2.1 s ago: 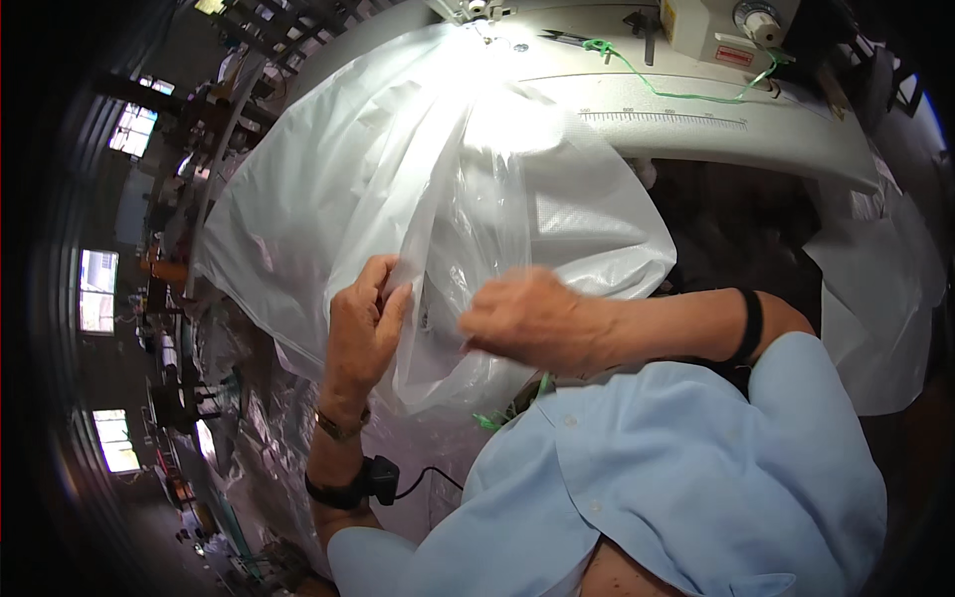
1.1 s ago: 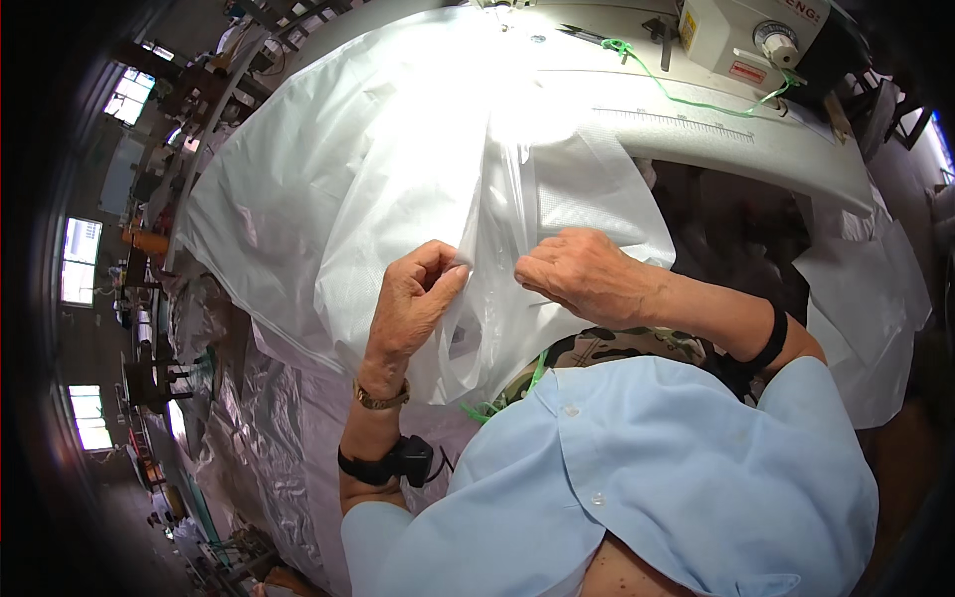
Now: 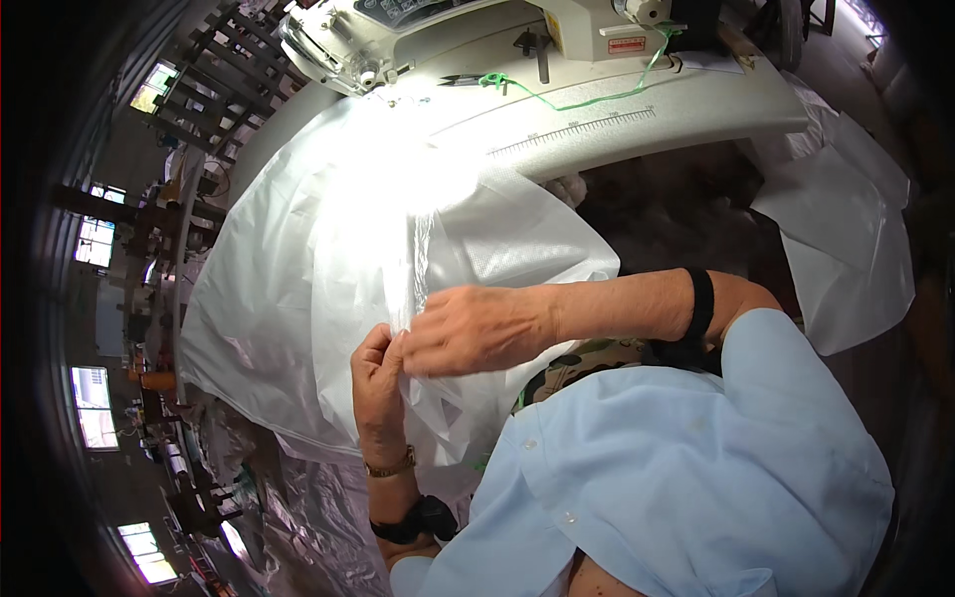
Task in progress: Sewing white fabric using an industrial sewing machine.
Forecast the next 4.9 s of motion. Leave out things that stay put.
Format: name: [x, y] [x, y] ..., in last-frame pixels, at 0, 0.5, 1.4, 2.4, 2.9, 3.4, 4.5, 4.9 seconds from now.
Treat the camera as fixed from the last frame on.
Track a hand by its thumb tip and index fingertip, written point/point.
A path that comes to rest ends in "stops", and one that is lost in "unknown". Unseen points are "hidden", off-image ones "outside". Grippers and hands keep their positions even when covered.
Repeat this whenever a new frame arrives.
white woven fabric: [358, 269] [348, 255] [309, 313] [302, 247] [311, 270] [303, 304] [308, 304] [321, 282]
clear plastic liner: [418, 269] [388, 270] hidden hidden hidden hidden hidden hidden
left hand: [399, 336]/[409, 340] [379, 323]/[380, 320] [434, 317]/[440, 321] [289, 311]/[292, 304] [422, 357]/[426, 354] [424, 352]/[417, 334] [405, 339]/[398, 321] [462, 315]/[461, 307]
right hand: [439, 372]/[423, 364] [418, 362]/[411, 351] [470, 402]/[498, 384] [346, 336]/[337, 289] [454, 335]/[446, 330] [412, 220]/[404, 217] [402, 195]/[406, 179] [405, 162]/[410, 133]

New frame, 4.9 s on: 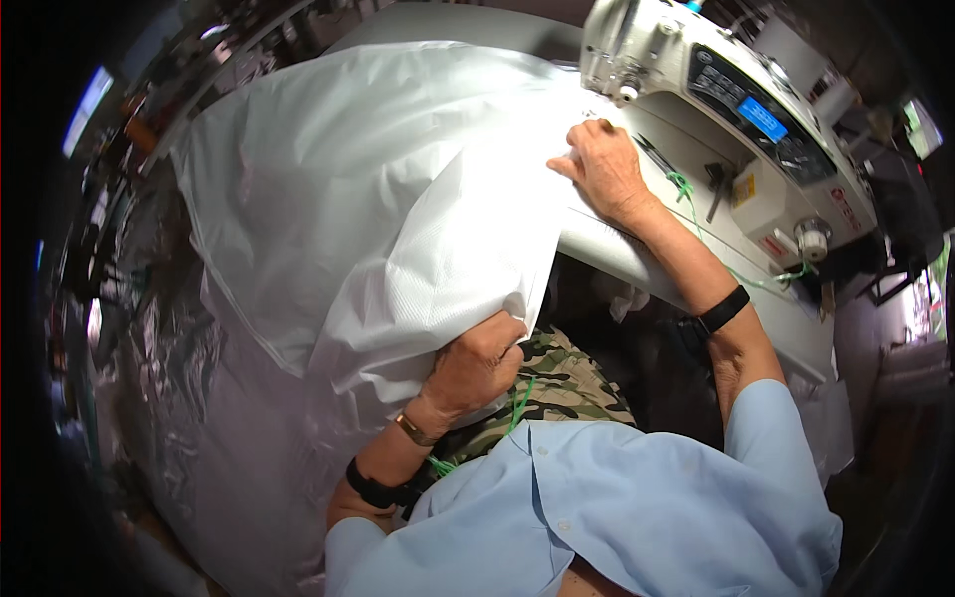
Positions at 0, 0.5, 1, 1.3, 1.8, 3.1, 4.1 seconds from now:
white woven fabric: [395, 201] [397, 167] [399, 142] [392, 143] [385, 155] [396, 187] [377, 200]
clear plastic liner: hidden hidden hidden hidden [435, 292] [426, 313] [330, 384]
left hand: [515, 344]/[520, 338] [522, 286]/[511, 288] [556, 178]/[544, 180] [563, 168]/[557, 153] [429, 183]/[435, 166] [448, 357]/[448, 352] [86, 388]/[82, 375]
right hand: [552, 166]/[576, 148] [555, 179]/[577, 147] [570, 166]/[580, 150] [581, 153]/[581, 141] [585, 161]/[588, 146] [502, 282]/[500, 293] [534, 336]/[531, 348]

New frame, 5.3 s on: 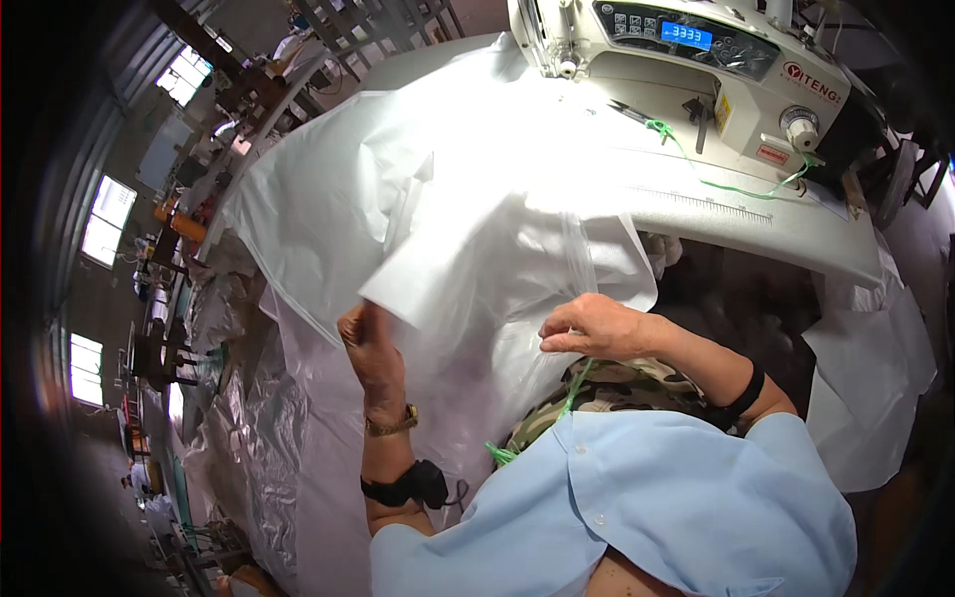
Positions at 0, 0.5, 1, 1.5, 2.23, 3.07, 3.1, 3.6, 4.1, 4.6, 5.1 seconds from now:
white woven fabric: [418, 201] [456, 209] [462, 232] [455, 252] [457, 240] [454, 248] [452, 248] [456, 238] [457, 233] [459, 246] [442, 255]
clear plastic liner: [492, 328] [526, 337] [519, 340] [545, 367] [523, 360] [526, 336] [524, 336] [516, 335] [472, 319] [455, 354] [492, 438]
left hand: [370, 292]/[393, 305] [456, 301]/[449, 291] [510, 303]/[502, 301] [549, 343]/[540, 347] [523, 333]/[538, 334] [527, 333]/[526, 340] [523, 332]/[522, 339] [513, 336]/[511, 342] [426, 304]/[420, 314] [451, 304]/[427, 318] [532, 346]/[540, 348]
right hand: [544, 350]/[555, 342] [562, 407]/[577, 388] [573, 343]/[580, 322] [563, 452]/[562, 438] [518, 464]/[524, 453] [537, 361]/[534, 376] [537, 362]/[534, 378] [526, 361]/[524, 376] [615, 348]/[618, 339] [610, 411]/[610, 398] [543, 424]/[548, 418]

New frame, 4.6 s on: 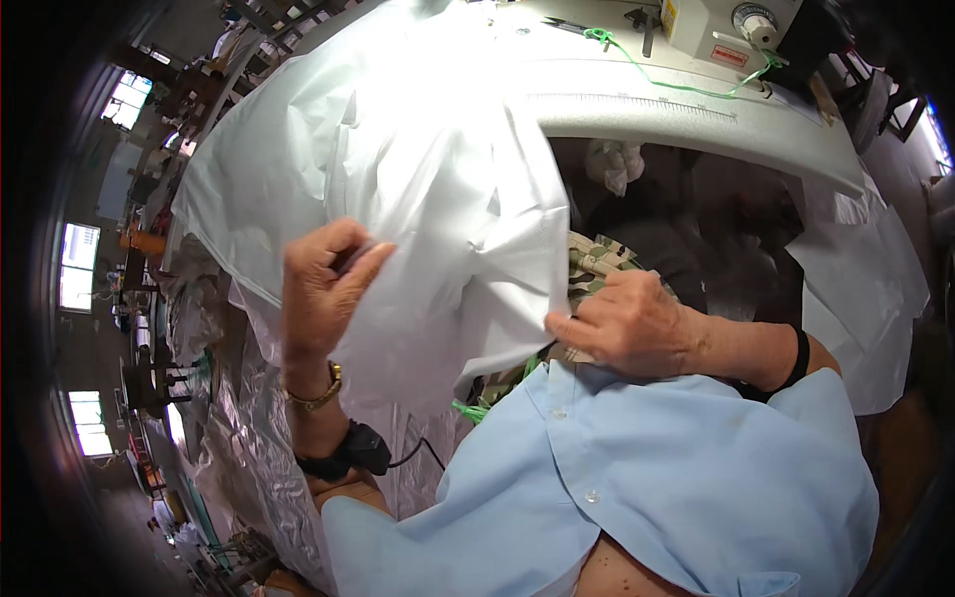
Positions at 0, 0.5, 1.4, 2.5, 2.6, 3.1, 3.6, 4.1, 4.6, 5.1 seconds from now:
white woven fabric: [380, 179] [366, 194] [358, 141] [351, 184] [356, 191] [356, 199] [352, 205] [350, 211] [350, 212] [345, 153]
clear plastic liner: [395, 298] [452, 387] [373, 297] [386, 377] [384, 377] [383, 377] [389, 376] [386, 371] [384, 371] hidden
left hand: [383, 244]/[359, 265] [480, 276]/[490, 278] [297, 229]/[306, 224] [461, 305]/[466, 314] [463, 307]/[468, 316] [457, 304]/[457, 313] [463, 302]/[473, 322] [469, 307]/[477, 324] [461, 309]/[444, 274] [456, 292]/[440, 263]
right hand: [581, 339]/[577, 325] [506, 363]/[509, 355] [429, 204]/[448, 147] [480, 277]/[464, 270] [482, 283]/[464, 276] [467, 282]/[463, 274] [461, 277]/[470, 269] [481, 288]/[490, 275] [481, 285]/[486, 278] [448, 256]/[466, 227]

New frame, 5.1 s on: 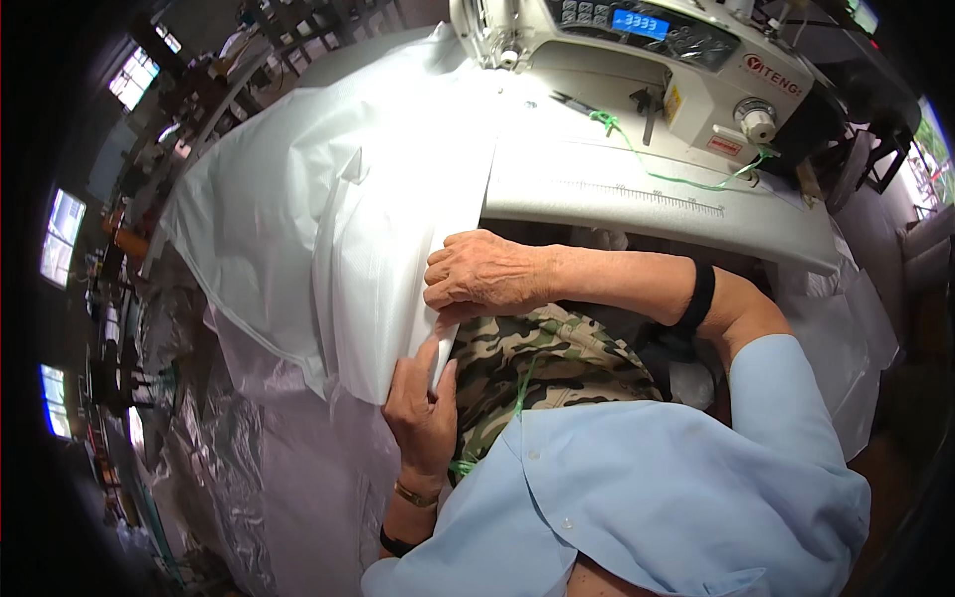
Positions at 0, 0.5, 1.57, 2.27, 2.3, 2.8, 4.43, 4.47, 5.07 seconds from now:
white woven fabric: [351, 216] [337, 198] [358, 195] [352, 182] [353, 181] [346, 181] [342, 160] [338, 165] [355, 161]
left hand: [447, 366]/[435, 339] [438, 359]/[438, 343] [475, 376]/[479, 357] [460, 331]/[463, 319] [461, 330]/[464, 317] [462, 295]/[465, 285] [420, 274]/[419, 253] [426, 275]/[425, 254] [472, 260]/[475, 248]
right hand: [442, 331]/[461, 305] [464, 263]/[481, 233] [479, 155]/[497, 125] [477, 187]/[490, 131] [478, 193]/[488, 134] [472, 177]/[488, 125] [429, 264]/[433, 253] [445, 259]/[453, 252] [484, 181]/[491, 137]

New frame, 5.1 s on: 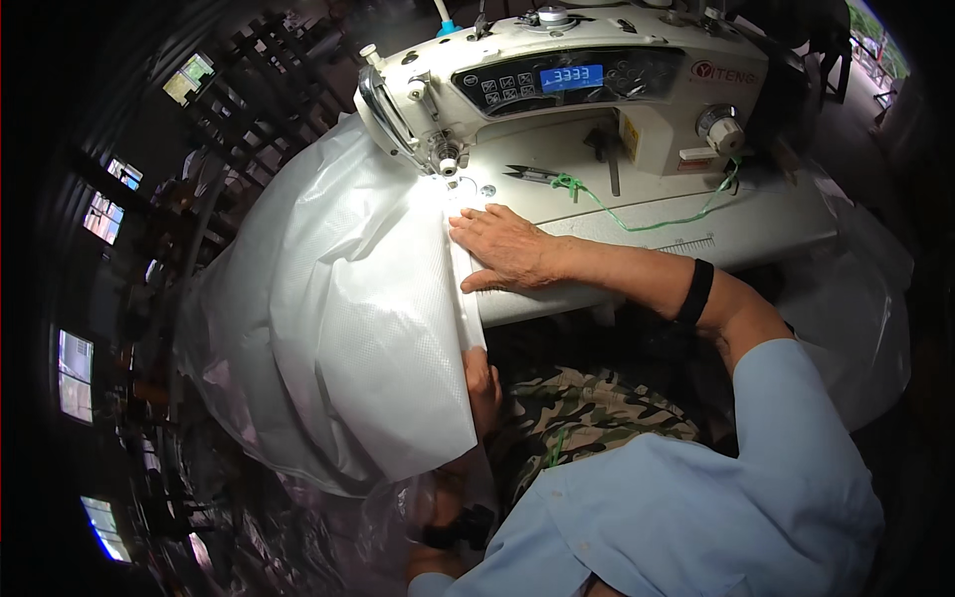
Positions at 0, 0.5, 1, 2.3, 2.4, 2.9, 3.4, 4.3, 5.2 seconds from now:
white woven fabric: [336, 306] [333, 294] [341, 291] [322, 285] [332, 280] [332, 283] [325, 284] [340, 301] [395, 334]
clear plastic liner: [425, 500] [379, 464] [388, 456] [397, 390] [404, 380] [391, 393] [387, 394] [407, 415] [364, 425]
left hand: [480, 366]/[479, 355] [461, 265]/[457, 276] [452, 300]/[452, 277] [439, 221]/[437, 230] [442, 221]/[439, 230] [439, 228]/[438, 223] [437, 232]/[436, 224] [456, 435]/[432, 411] [369, 435]/[359, 417]
right hand: [466, 286]/[458, 235] [472, 249]/[461, 221] [474, 234]/[464, 231] [465, 209]/[460, 201] [463, 195]/[464, 190] [456, 174]/[457, 179] [459, 181]/[462, 184] [493, 400]/[471, 394] [610, 367]/[609, 355]

